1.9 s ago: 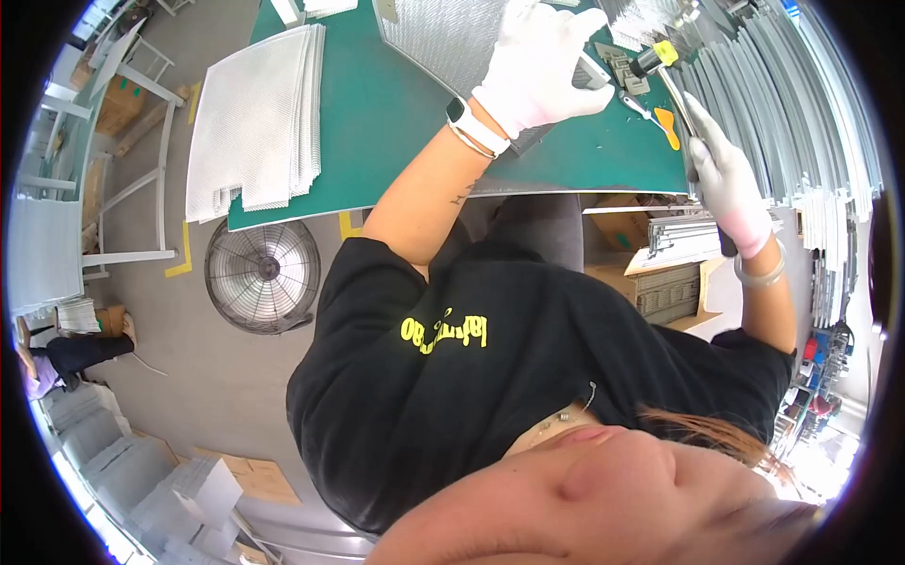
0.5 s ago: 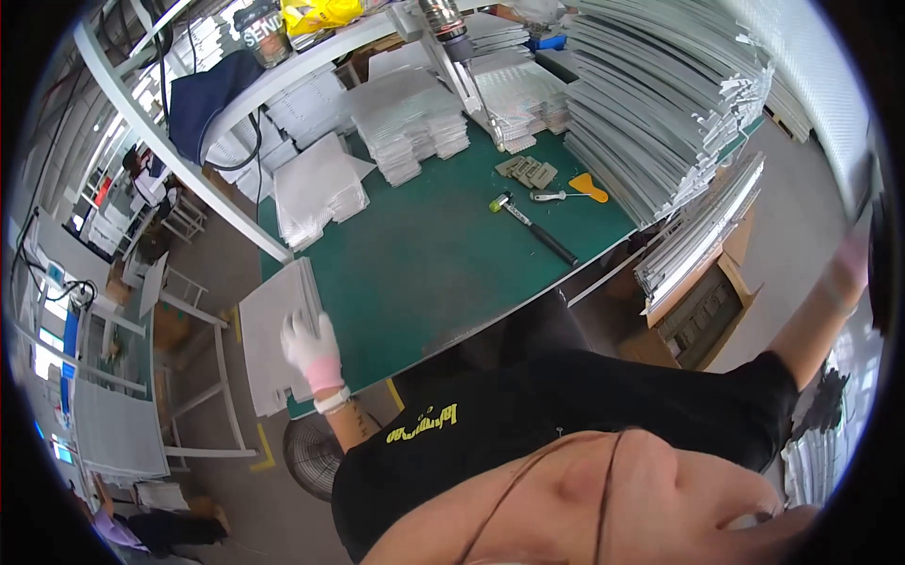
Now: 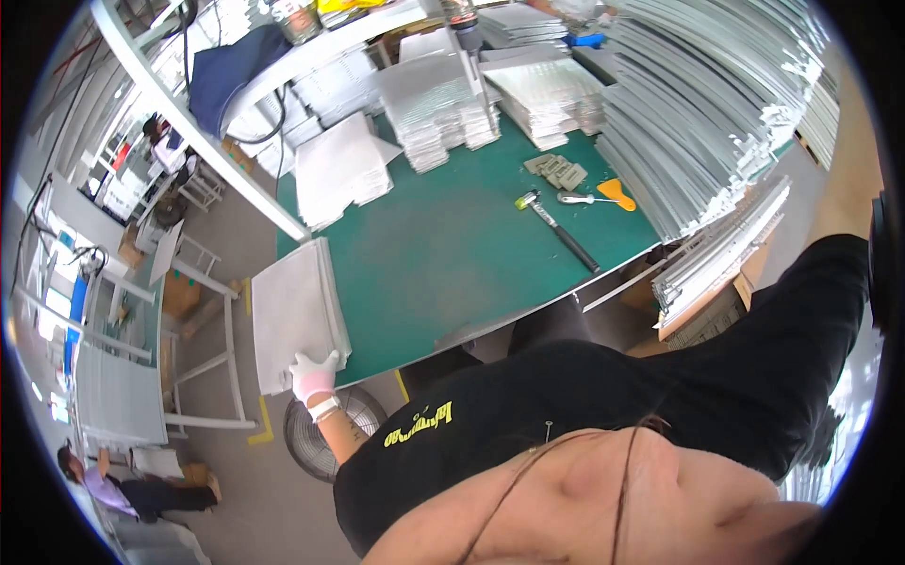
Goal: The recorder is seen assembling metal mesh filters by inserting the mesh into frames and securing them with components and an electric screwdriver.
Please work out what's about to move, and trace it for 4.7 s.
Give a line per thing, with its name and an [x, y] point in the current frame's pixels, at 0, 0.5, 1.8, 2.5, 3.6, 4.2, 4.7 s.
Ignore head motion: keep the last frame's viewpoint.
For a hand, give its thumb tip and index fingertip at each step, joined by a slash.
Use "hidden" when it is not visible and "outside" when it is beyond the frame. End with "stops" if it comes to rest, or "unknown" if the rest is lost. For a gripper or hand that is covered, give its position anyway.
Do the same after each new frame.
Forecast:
notched metal mesh sheet: [291, 314] [281, 330] [439, 266] hidden hidden hidden hidden
notched metal mesh sheet: [337, 167] [337, 167] [303, 168] [431, 254] [437, 259] [435, 248] [435, 248]
left hand: [331, 354]/[295, 357] [306, 375]/[279, 377] [278, 203]/[278, 195] [414, 318]/[390, 304] [421, 330]/[396, 317] [417, 328]/[397, 298] [414, 273]/[391, 237]

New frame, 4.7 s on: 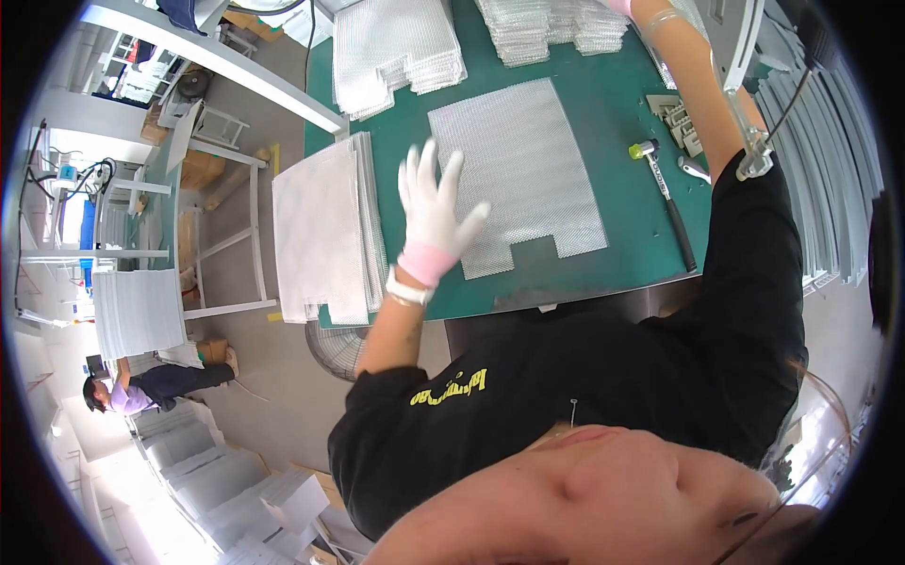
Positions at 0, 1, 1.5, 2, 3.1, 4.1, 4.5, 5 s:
notched metal mesh sheet: hidden hidden [568, 38] [514, 173] [507, 177] [500, 182] stops
left hand: [483, 206]/[459, 155] outside outside [489, 245]/[453, 212] [486, 240]/[457, 211] [486, 271]/[451, 233] [484, 275]/[449, 238] [484, 278]/[449, 241]
right hand: outside [637, 0]/outside [654, 41]/[641, 17] [588, 224]/[588, 186] [578, 215]/[580, 182] [393, 55]/[418, 17] [407, 42]/[439, 6] [398, 38]/[425, 7]

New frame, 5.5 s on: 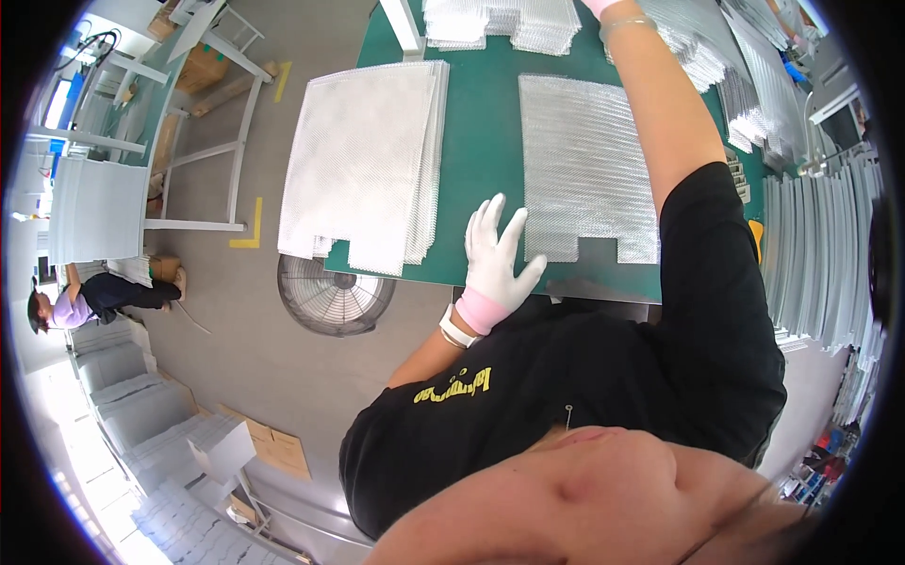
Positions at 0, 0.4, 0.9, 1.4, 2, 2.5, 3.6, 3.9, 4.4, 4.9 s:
notched metal mesh sheet: hidden [548, 49] [594, 163] [588, 173] [584, 169] [586, 173] hidden hidden hidden hidden
notched metal mesh sheet: hidden hidden hidden hidden hidden hidden [590, 166] [585, 168] [589, 173] [597, 212]
gray plastic latch: hidden hidden hidden hidden hidden hidden hidden hidden [733, 186] [762, 200]
left hand: [539, 259]/[524, 210] [491, 222]/[463, 172] [545, 203]/[499, 149] [545, 203]/[507, 152] [536, 199]/[505, 145] [534, 190]/[517, 139] [552, 225]/[522, 171] [547, 225]/[521, 175] [543, 225]/[543, 173] [565, 335]/[573, 315]
right hand: outside [671, 73]/[665, 43] [658, 235]/[660, 209] [642, 237]/[646, 213] [643, 230]/[647, 211] [782, 105]/[791, 120] [630, 238]/[657, 196] [626, 238]/[649, 200] [722, 189]/[741, 173] [756, 205]/[763, 186]

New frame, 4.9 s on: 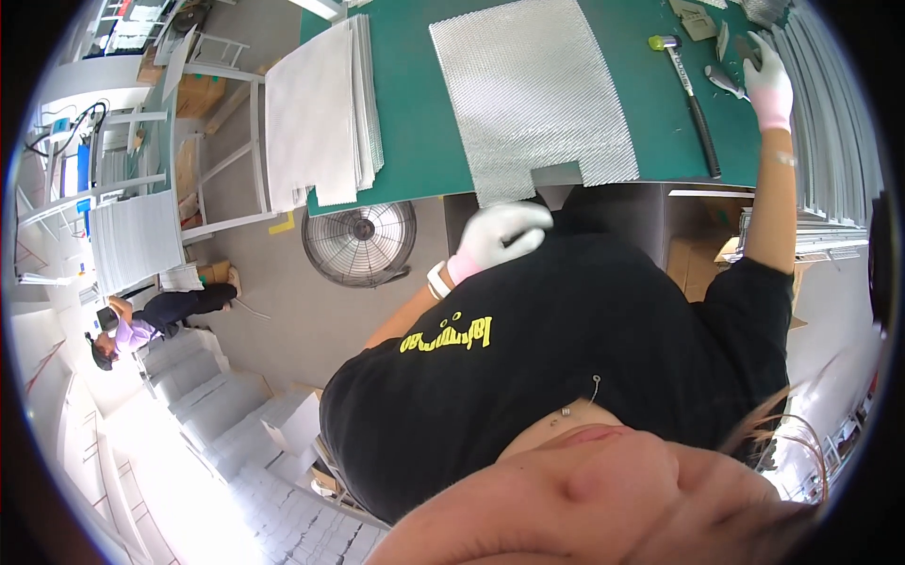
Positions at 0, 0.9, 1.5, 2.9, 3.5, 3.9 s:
notched metal mesh sheet: [533, 96] [542, 113] [535, 120] [552, 145] [558, 147] [563, 150]
gray plastic latch: [749, 51] [566, 202] [554, 211] [619, 216] [610, 222] [608, 221]
left hand: [537, 233]/[542, 210] [524, 189]/[541, 184] [545, 205]/[554, 212] [601, 199]/[615, 162] [598, 206]/[614, 172] [600, 208]/[617, 175]
right hand: [745, 58]/[746, 35] [573, 200]/[563, 191] [586, 189]/[578, 200] [622, 199]/[612, 196] [619, 198]/[612, 201] [618, 195]/[609, 194]

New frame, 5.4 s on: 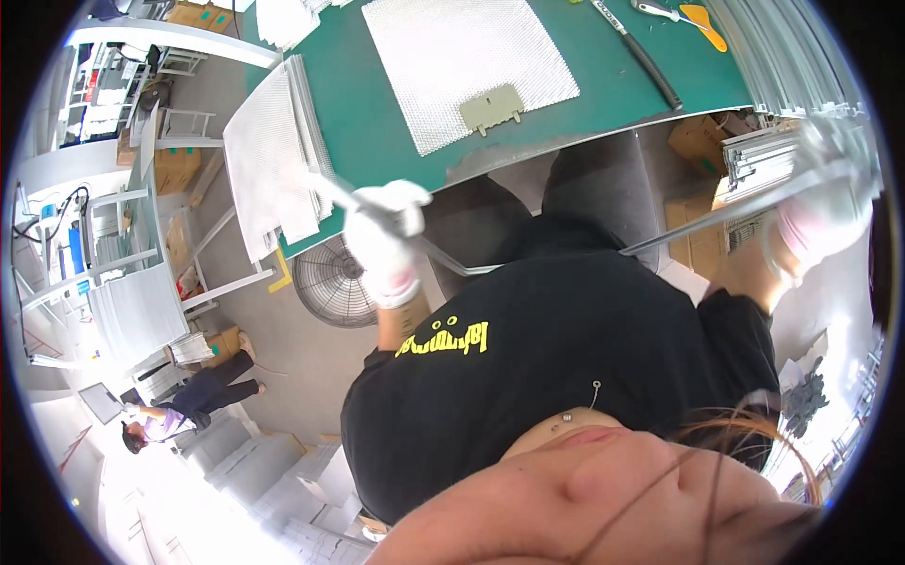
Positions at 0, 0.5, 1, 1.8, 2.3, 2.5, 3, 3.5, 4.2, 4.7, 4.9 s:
notched metal mesh sheet: [467, 59] [467, 59] [467, 59] [467, 59] [437, 69] [432, 64] [216, 218] hidden [175, 45] [109, 184] [143, 164]
gray plastic latch: [491, 109] [491, 109] [491, 109] [491, 109] [470, 97] [481, 100] [477, 178] [324, 44] [399, 107] [394, 127] [406, 128]
bent aluminum frame strip: [566, 260] [617, 203] [607, 215] [623, 207] [614, 184] [620, 184] [634, 225] [465, 162] [458, 145] [444, 142] [446, 140]
left hand: [373, 204]/[393, 190] [523, 177]/[544, 168] [537, 63]/[549, 58] [542, 58]/[555, 51] [387, 131]/[367, 115] [403, 130]/[403, 99] [347, 219]/[338, 157] [259, 114]/[255, 113] [295, 114]/[268, 83] [300, 134]/[308, 160] [331, 137]/[336, 158]
right hand: [854, 149]/[833, 121] [570, 56]/[557, 78] [584, 134]/[579, 97] [573, 91]/[560, 65] [537, 57]/[543, 57] [558, 62]/[568, 63] [597, 104]/[581, 72] outside outside outside outside

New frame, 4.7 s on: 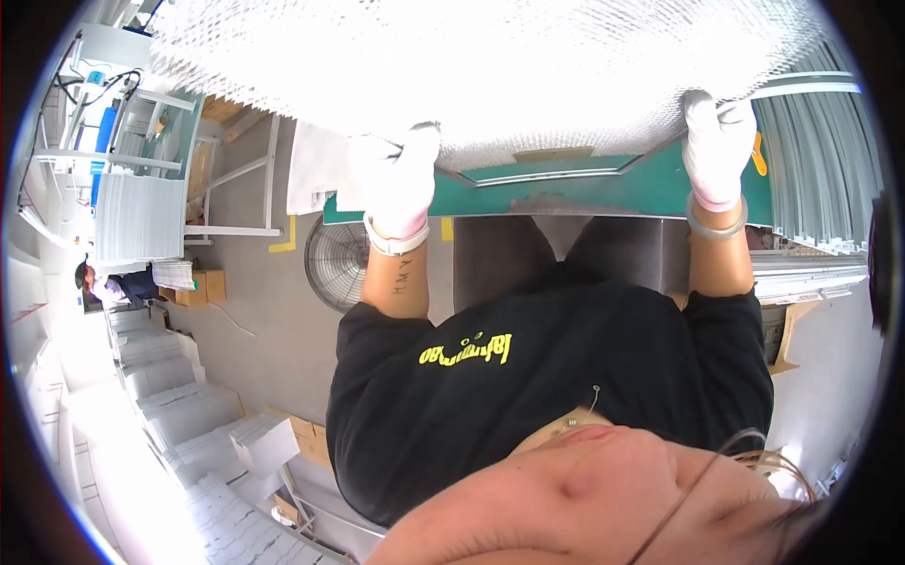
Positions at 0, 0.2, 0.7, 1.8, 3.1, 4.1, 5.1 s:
notched metal mesh sheet: [530, 73] [529, 85] [533, 104] [545, 79] [545, 102] [552, 116] [554, 283]
gray plastic latch: [553, 154] [553, 159] [553, 165] [549, 151] [545, 160] [542, 164] [545, 175]
bent aluminum frame strip: [547, 177] [545, 175] [550, 178] [547, 169] [539, 163] [548, 166] [569, 159]
left hand: [424, 116]/[421, 142] [448, 131]/[443, 151] [450, 146]/[447, 152] [379, 94]/[363, 62] [392, 119]/[392, 121] [371, 114]/[374, 96] [545, 179]/[549, 169]
right hand: [679, 82]/[691, 101] [673, 92]/[675, 79] [673, 114]/[676, 85] [687, 72]/[706, 92] [678, 102]/[686, 78] [714, 80]/[697, 55] [675, 335]/[698, 310]

